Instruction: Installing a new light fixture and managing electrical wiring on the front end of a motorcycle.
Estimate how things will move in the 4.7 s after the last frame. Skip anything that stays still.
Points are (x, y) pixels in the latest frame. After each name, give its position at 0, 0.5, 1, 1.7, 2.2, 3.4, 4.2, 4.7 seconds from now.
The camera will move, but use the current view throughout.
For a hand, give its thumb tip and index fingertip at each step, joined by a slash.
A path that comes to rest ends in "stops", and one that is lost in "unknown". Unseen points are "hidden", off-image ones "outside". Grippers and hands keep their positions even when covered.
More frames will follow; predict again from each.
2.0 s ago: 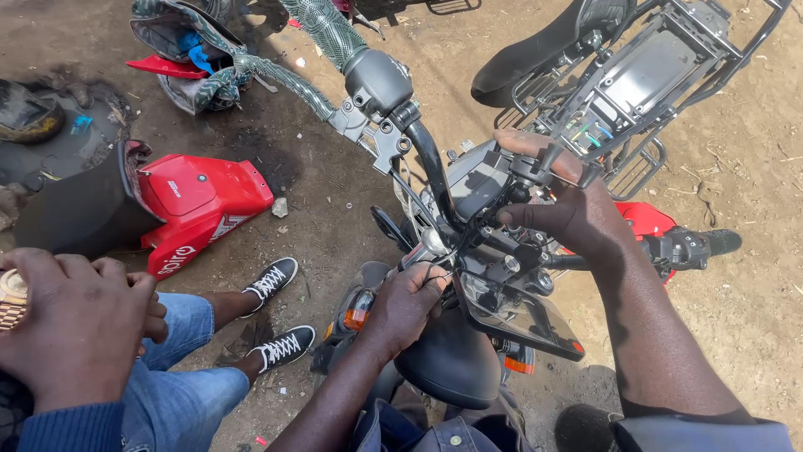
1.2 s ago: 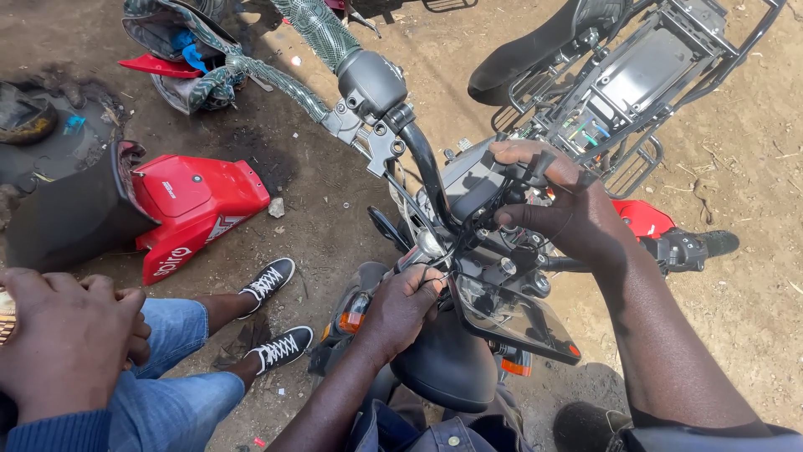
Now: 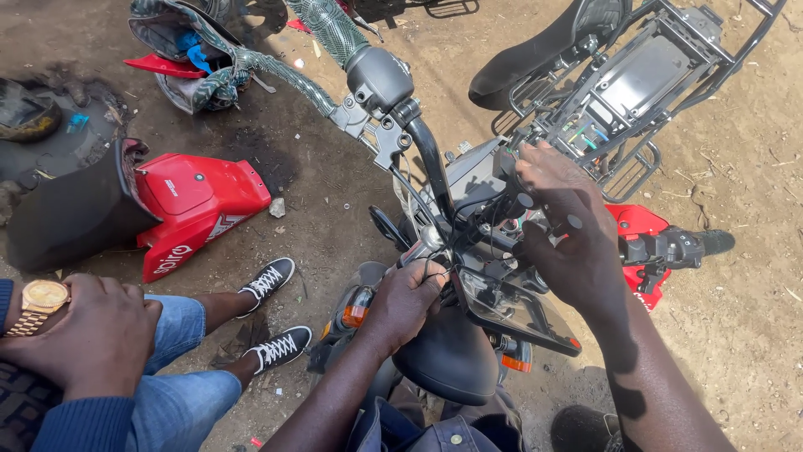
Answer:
black X-grip phone holder with silver disc: (527, 191) (531, 186) (531, 187) (529, 187) (529, 185) (540, 168) stops
thin black wire: (434, 264) (435, 264) (435, 264) (435, 265) (435, 266) (446, 252) (450, 255) (452, 258)
left hand: (442, 274)/(447, 289) (437, 276)/(448, 282) (437, 276)/(448, 282) (437, 278)/(448, 283) (438, 278)/(450, 285) (424, 285)/(426, 233) (455, 293)/(455, 278) (488, 333)/(481, 291)
right hand: (536, 226)/(525, 184) (546, 228)/(550, 182) (539, 226)/(547, 183) (482, 184)/(513, 143) (481, 185)/(513, 143) (590, 358)/(569, 301) (569, 359)/(547, 299) (559, 401)/(572, 333)

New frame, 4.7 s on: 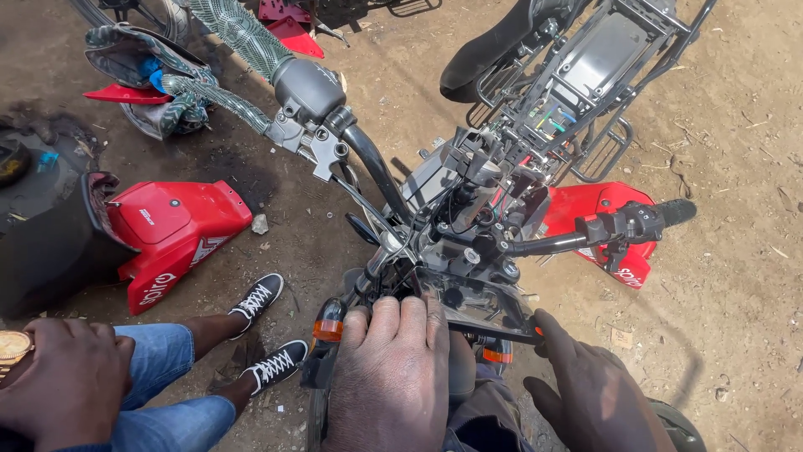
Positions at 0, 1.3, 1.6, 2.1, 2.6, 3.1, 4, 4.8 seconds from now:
left hand: (438, 331)/(431, 290) (445, 352)/(443, 310) (446, 348)/(444, 312) (445, 347)/(446, 313) (445, 348)/(446, 313) (452, 351)/(446, 311) (389, 315)/(393, 274) (390, 311)/(398, 304)
right hand: (533, 388)/(539, 320) (499, 412)/(524, 324) (503, 416)/(524, 322) (504, 416)/(526, 324) (504, 417)/(524, 322) (504, 413)/(522, 322) (568, 376)/(555, 299) (559, 341)/(518, 290)

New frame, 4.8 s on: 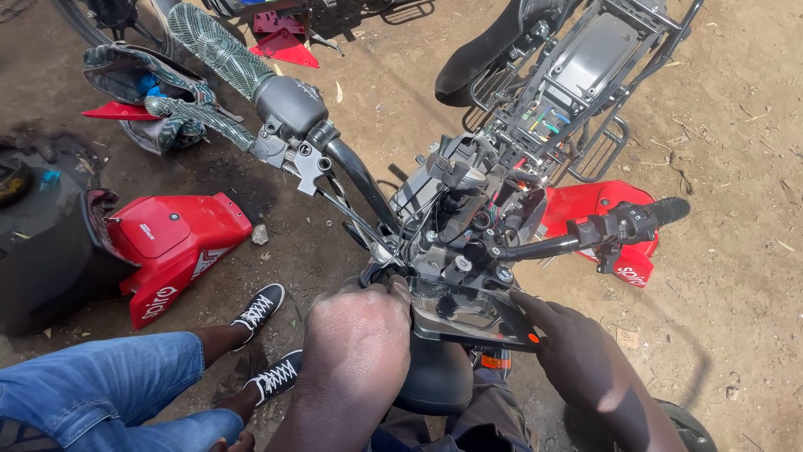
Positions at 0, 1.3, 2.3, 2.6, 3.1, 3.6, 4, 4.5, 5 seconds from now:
thin black wire: hidden (340, 321) (376, 284) (396, 260) (388, 265) (396, 262) (415, 262) (421, 265) (460, 238)
left hand: (383, 322)/(391, 314) (319, 371)/(330, 373) (378, 322)/(387, 305) (391, 311)/(400, 303) (397, 312)/(388, 293) (376, 269)/(379, 265) (411, 284)/(403, 268) (410, 276)/(414, 276) (412, 284)/(415, 275)
right hand: (557, 346)/(514, 296) (477, 411)/(467, 394) (477, 401)/(469, 387) (475, 404)/(462, 384) (480, 328)/(469, 309) (393, 299)/(399, 251) (429, 266)/(419, 257) (415, 281)/(414, 253) (438, 233)/(456, 246)

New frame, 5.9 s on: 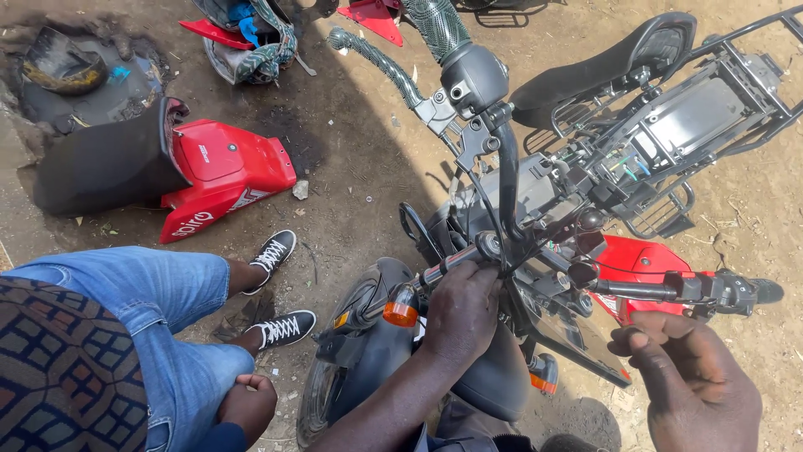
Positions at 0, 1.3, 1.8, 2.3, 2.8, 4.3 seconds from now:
thin black wire: (558, 305) (545, 241) (533, 240) (543, 241) stops
left hand: (498, 286)/(502, 276) (509, 262)/(501, 259) (494, 223)/(507, 236) (503, 253)/(511, 259) (505, 238)/(511, 248) (503, 273)/(507, 277)
right hand: (635, 331)/(638, 321) (517, 265)/(507, 259) (504, 261)/(495, 252) (520, 260)/(508, 252) (520, 259)/(516, 252) (518, 262)/(516, 259)

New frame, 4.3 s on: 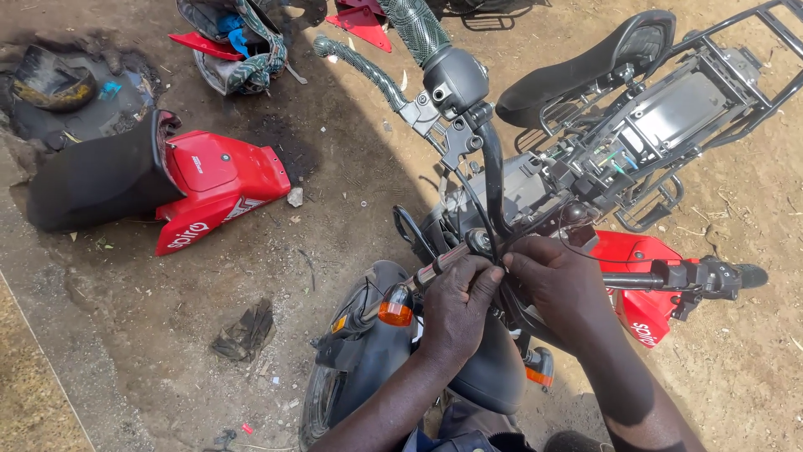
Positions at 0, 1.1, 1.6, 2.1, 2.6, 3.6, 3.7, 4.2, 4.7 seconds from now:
thin black wire: (533, 232) (545, 250) (492, 253) (472, 259) (462, 287) (480, 265) (479, 262) (491, 266) (491, 266)
roll of black electrical tape: hidden hidden hidden hidden hidden hidden hidden (592, 392) (462, 373)
left hand: (493, 267)/(498, 271) (488, 261)/(486, 247) (489, 265)/(481, 249) (482, 272)/(468, 262) (480, 280)/(460, 268) (485, 274)/(474, 264) (485, 273)/(474, 262) (484, 316)/(484, 302) (486, 410)/(476, 336)
right hand: (507, 256)/(505, 253) (553, 266)/(542, 247) (613, 418)/(609, 406) (595, 332)/(583, 321) (553, 247)/(552, 247) (614, 333)/(611, 339) (635, 359)/(619, 351) (609, 439)/(589, 410) (505, 394)/(501, 357)

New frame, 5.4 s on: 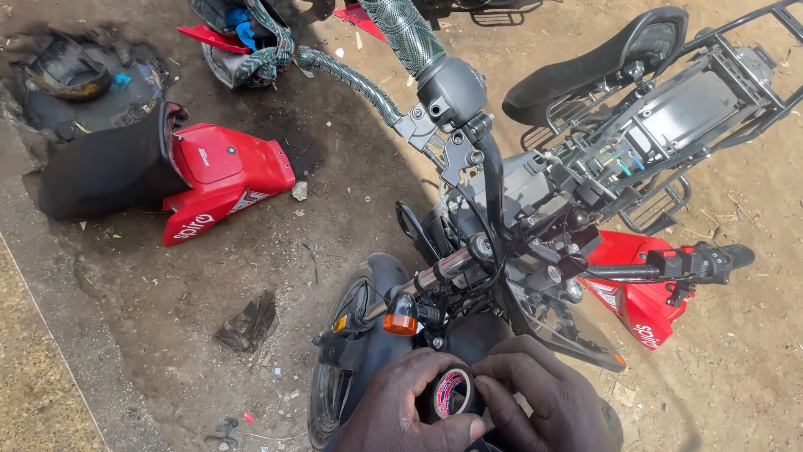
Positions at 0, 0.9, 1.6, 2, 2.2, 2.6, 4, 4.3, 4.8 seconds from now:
thin black wire: (492, 266) (492, 266) (503, 262) (548, 251) (564, 249) (566, 244) stops
roll of black electrical tape: (452, 393) (472, 377) (569, 282) (553, 266) (543, 261) (532, 261) (522, 267) hidden hidden
left hand: (479, 421)/(474, 384) (491, 418)/(471, 335) (506, 267)/(498, 244) (483, 272)/(505, 260) (493, 269)/(504, 252) (493, 259)/(507, 242) (489, 262)/(493, 264) (491, 262)/(492, 260) (494, 265)/(499, 263)
right hand: (481, 384)/(473, 376) (519, 395)/(488, 371) (563, 309)/(565, 292) (540, 289)/(548, 267) (529, 283)/(539, 274) (519, 278)/(534, 264) (527, 285)/(523, 261) (518, 266)/(520, 259) (512, 258)/(510, 248)

